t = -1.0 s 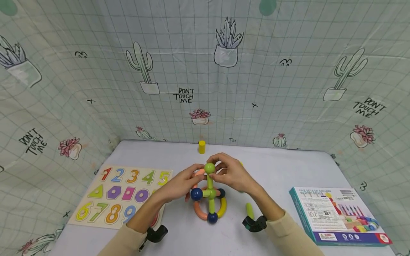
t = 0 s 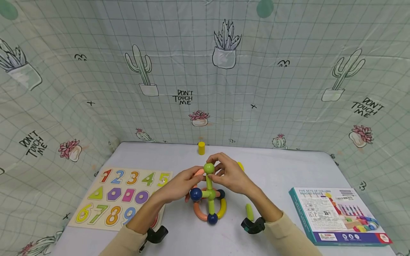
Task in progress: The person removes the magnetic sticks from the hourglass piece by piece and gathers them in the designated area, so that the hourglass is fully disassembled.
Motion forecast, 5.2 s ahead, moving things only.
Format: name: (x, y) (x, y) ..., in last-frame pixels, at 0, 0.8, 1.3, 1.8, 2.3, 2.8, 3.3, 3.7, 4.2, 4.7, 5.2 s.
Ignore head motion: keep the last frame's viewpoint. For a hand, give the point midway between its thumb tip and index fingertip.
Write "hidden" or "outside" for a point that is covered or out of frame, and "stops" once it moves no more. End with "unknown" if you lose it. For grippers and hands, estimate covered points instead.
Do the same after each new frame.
green magnetic ball: (209, 169) (209, 168) (213, 164) (231, 165) (252, 186) (251, 186) (251, 186) stops
right hand: (209, 170) (209, 169) (214, 165) (231, 166) (251, 185) stops

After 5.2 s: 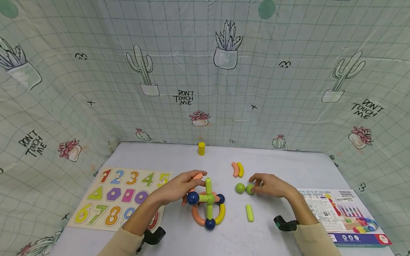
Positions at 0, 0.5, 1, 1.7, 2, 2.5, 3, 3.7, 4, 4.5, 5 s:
pink curved magnetic stick: (197, 177) (197, 177) (197, 177) (202, 174) (205, 171) (204, 172) (215, 164) (248, 158) (253, 164) (250, 166) (247, 170)
dark blue magnetic ball: (193, 198) (193, 198) (193, 198) (193, 192) stops
right hand: (251, 186) (241, 177) (214, 176) (205, 174) (210, 169) (206, 171) (216, 164) (250, 157) (255, 162) (254, 164) (250, 167)

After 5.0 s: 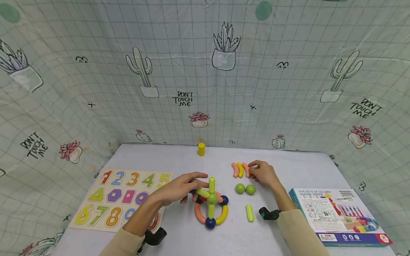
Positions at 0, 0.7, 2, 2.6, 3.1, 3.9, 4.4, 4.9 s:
dark blue magnetic ball: (193, 191) (193, 192) (194, 189) (194, 185) (193, 186) (194, 186) (203, 173) (218, 169)
left hand: (207, 179) (207, 179) (208, 176) (204, 169) (208, 183) (208, 182) (208, 187) (208, 186)
right hand: (250, 167) (248, 168) (233, 159) (200, 183) (197, 187) (197, 185) (205, 174) (220, 170)

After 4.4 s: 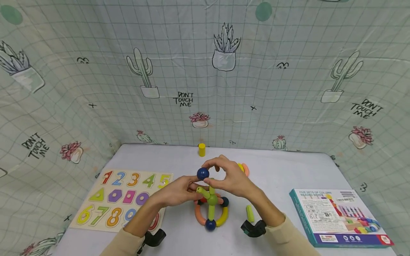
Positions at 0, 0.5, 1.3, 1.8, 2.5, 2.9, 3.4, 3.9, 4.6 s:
dark blue magnetic ball: (203, 174) (219, 169) (198, 184) stops
light green straight magnetic stick: (212, 190) (212, 190) (212, 190) (212, 190) (215, 187) (217, 182) (240, 184) (261, 211) (255, 213)
right hand: (206, 175) (221, 170) (201, 184) (204, 184) (213, 189) (214, 183) (238, 183) (257, 206) (254, 209)

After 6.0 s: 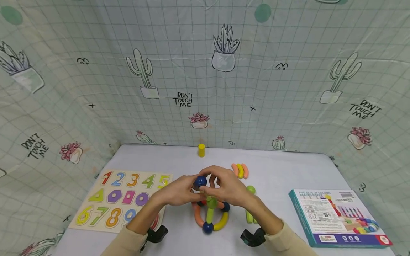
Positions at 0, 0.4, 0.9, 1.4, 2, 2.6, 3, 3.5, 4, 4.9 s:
dark blue magnetic ball: (201, 181) (220, 169) (259, 184) (261, 191) stops
left hand: (211, 186) (211, 187) (212, 189) (211, 195) (211, 198) (210, 200) (210, 201) (213, 205) stops
right hand: (202, 180) (222, 169) (259, 183) (260, 190) (260, 190) (260, 189) (260, 189) (231, 184) (203, 197) (207, 195)

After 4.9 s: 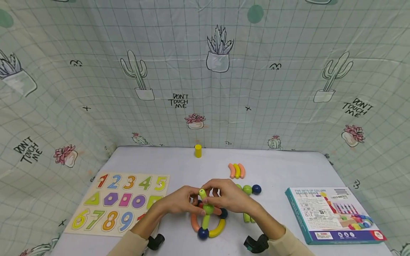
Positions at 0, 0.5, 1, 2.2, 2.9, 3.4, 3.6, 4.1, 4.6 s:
light green straight magnetic stick: (203, 196) (205, 195) (215, 172) (261, 214) (255, 212) (255, 214) (255, 214) hidden hidden
right hand: (203, 196) (205, 195) (215, 172) (256, 208) (252, 207) (249, 200) (238, 198) (210, 204) (208, 208)

